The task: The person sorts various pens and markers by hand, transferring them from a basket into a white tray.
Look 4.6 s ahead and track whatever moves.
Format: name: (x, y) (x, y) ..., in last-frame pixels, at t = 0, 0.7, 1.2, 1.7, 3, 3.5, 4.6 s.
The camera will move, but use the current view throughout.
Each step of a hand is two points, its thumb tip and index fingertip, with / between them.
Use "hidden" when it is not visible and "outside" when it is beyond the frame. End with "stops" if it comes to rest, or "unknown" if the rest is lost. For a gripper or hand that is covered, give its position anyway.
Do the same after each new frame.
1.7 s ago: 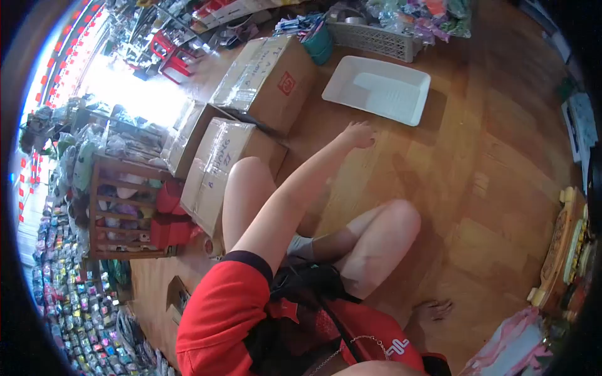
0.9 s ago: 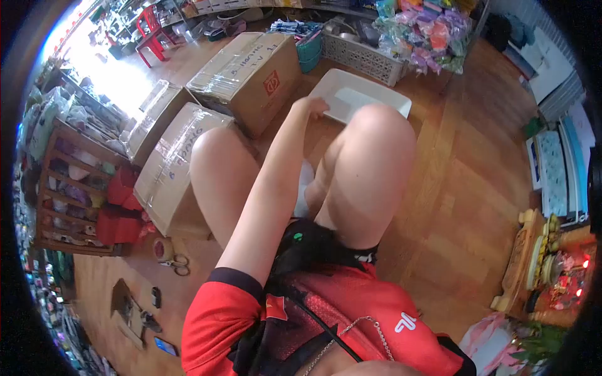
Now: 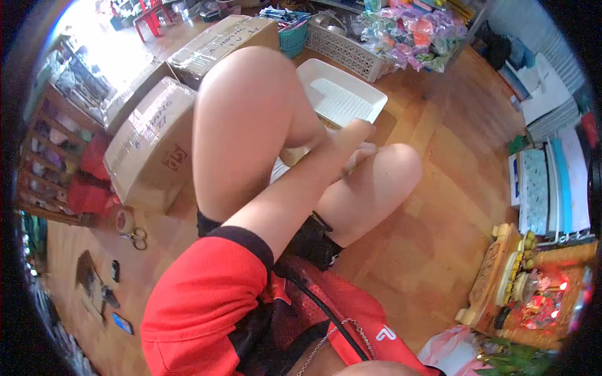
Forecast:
white plastic tray: (339, 95) (331, 95) (328, 90) (331, 82) (356, 115) (365, 122) (362, 117)
teal basket of pens: (290, 33) (290, 33) (290, 33) (290, 33) (292, 40) (300, 43) (301, 52)
left hand: (367, 142)/(366, 138) (327, 131)/(333, 123) (323, 123)/(329, 122) (334, 100)/(340, 96) (291, 40)/(294, 38) (291, 48)/(298, 48) (287, 62)/(292, 51)
right hand: (386, 306)/(397, 304) (394, 288)/(404, 286) (408, 222)/(417, 217) (366, 161)/(373, 152) (395, 151)/(401, 148) (408, 156)/(412, 155) (406, 146)/(410, 151)

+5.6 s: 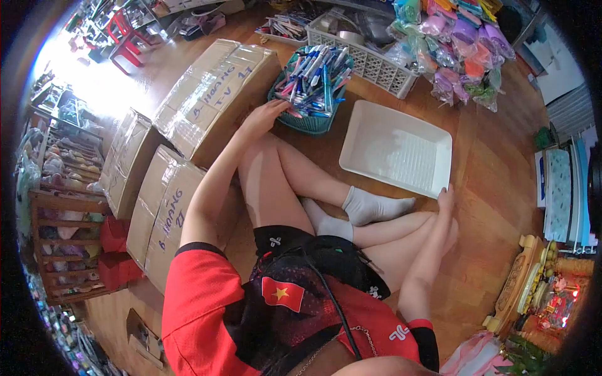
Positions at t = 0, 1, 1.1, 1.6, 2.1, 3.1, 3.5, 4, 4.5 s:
teal basket of pens: (310, 92) (305, 108) stops
white pen with blue grip: hidden (301, 58) (302, 59) (296, 66) (280, 93) (457, 248) (343, 294) (359, 300) (368, 275)
white pen cap: hidden hidden hidden hidden (294, 71) (300, 148) (305, 207) (312, 217) (316, 199)
left hand: (275, 115)/(289, 106) (300, 69)/(288, 69) (300, 70)/(290, 69) (294, 74)/(285, 73) (269, 121)/(269, 127) (231, 186)/(246, 191) (266, 182)/(304, 214) (272, 191)/(316, 222) (283, 181)/(320, 206)
right hand: (444, 186)/(447, 182) (442, 184)/(448, 180) (442, 185)/(448, 180) (442, 182)/(447, 179) (440, 171)/(453, 160) (477, 233)/(450, 237) (325, 257)/(326, 267) (344, 259)/(331, 271) (345, 232)/(334, 247)

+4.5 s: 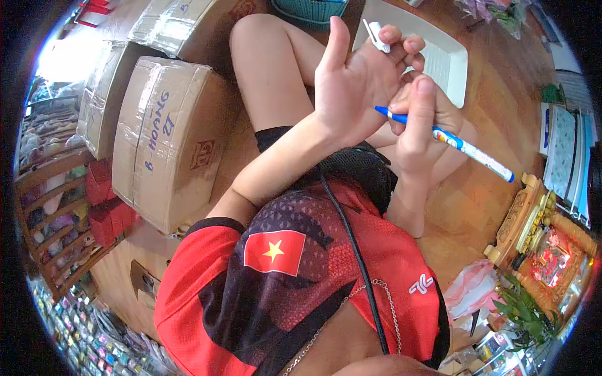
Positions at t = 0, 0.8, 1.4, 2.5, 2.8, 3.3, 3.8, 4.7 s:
white pen with blue grip: (446, 139) (405, 66) (415, 48) (433, 101) (433, 100) (432, 101) (453, 107) (426, 87)
white pen cap: (378, 36) hidden hidden hidden (389, 68) (379, 62) (369, 56) (398, 59)
left hand: (328, 17)/(386, 42) (356, 47)/(345, 49) (383, 31)/(381, 24) (408, 72)/(396, 76) (406, 72)/(398, 78) (403, 71)/(391, 86) (389, 55)/(379, 71) (408, 67)/(413, 65)
right hand: (420, 78)/(395, 105) (390, 62)/(394, 62) (417, 39)/(413, 43) (420, 74)/(416, 88) (419, 75)/(415, 88) (423, 78)/(417, 89) (451, 85)/(438, 95) (429, 76)/(417, 81)

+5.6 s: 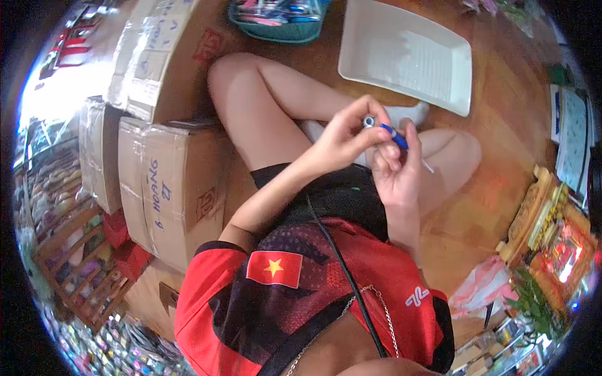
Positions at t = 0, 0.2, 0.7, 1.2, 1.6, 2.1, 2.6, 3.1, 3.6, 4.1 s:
white pen with blue grip: (406, 147) (407, 145) (451, 159) (439, 156) (424, 155) (422, 126) (387, 66) (348, 50) (324, 19) (324, 19)
white pen cap: (369, 122) (361, 124) (363, 126) (370, 133) (374, 135) (384, 79) (388, 47) (350, 37) (345, 26) (345, 26)
left hand: (389, 134)/(386, 124) (382, 130)/(384, 123) (370, 131)/(368, 114) (380, 142)/(375, 127) (384, 145)/(381, 132) (395, 104)/(390, 93) (342, 76)/(337, 64) (342, 61)/(333, 61) (365, 66)/(361, 60) (362, 63)/(360, 54)
right hand: (414, 125)/(400, 131) (413, 120)/(396, 131) (455, 127)/(431, 141) (435, 123)/(416, 144) (421, 122)/(403, 139) (409, 98)/(412, 90) (386, 68)/(384, 51) (357, 48)/(358, 34) outside outside

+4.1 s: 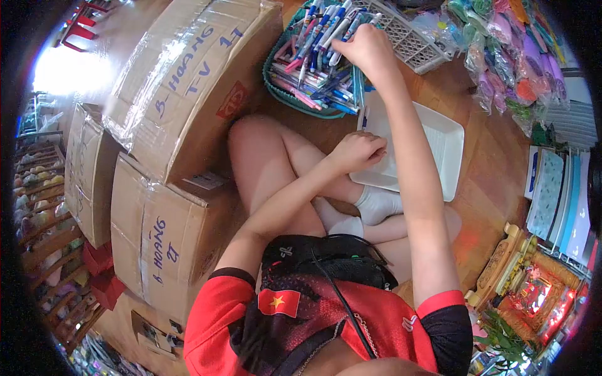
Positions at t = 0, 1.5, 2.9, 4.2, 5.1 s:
white pen with dark markings: hidden (332, 42) (420, 149) (372, 131) (399, 135)
left hand: (381, 156)/(380, 147) (329, 49)/(324, 52) (386, 174)/(383, 170) (376, 133)/(374, 127) (380, 167)/(375, 166)
right hand: (331, 43)/(352, 47) (395, 140)/(396, 145) (416, 150)/(404, 140) (373, 130)/(376, 130) (408, 160)/(405, 152)

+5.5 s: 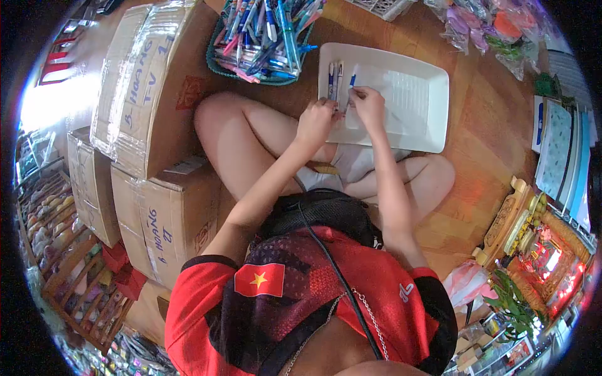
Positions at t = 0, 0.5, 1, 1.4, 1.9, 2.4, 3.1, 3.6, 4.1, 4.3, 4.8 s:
white pen with blue grip: (351, 87) (344, 75) (357, 118) (357, 118) (357, 118) (357, 118) (357, 118) hidden hidden hidden hidden
teal translucent pens: (290, 39) (290, 39) (290, 39) (289, 29) (304, 46) (364, 92) (350, 83) (347, 83) (347, 77) (351, 81) (361, 100)
left hand: (339, 114)/(335, 109) (329, 112)/(334, 106) (279, 57)/(262, 52) (298, 54)/(278, 57) (291, 70)/(300, 72) (341, 109)/(347, 99) (337, 102)/(343, 86) (343, 89)/(356, 79) (338, 89)/(353, 79) (344, 80)/(353, 66) (371, 96)/(370, 95)
right hand: (351, 92)/(354, 91) (343, 87)/(348, 86) (345, 91)/(357, 79) (357, 95)/(361, 85) (350, 78)/(339, 70) (361, 92)/(366, 91) (350, 84)/(356, 81) (353, 82)/(360, 78) (351, 91)/(353, 87) (351, 90)/(353, 88) (357, 111)/(354, 109)

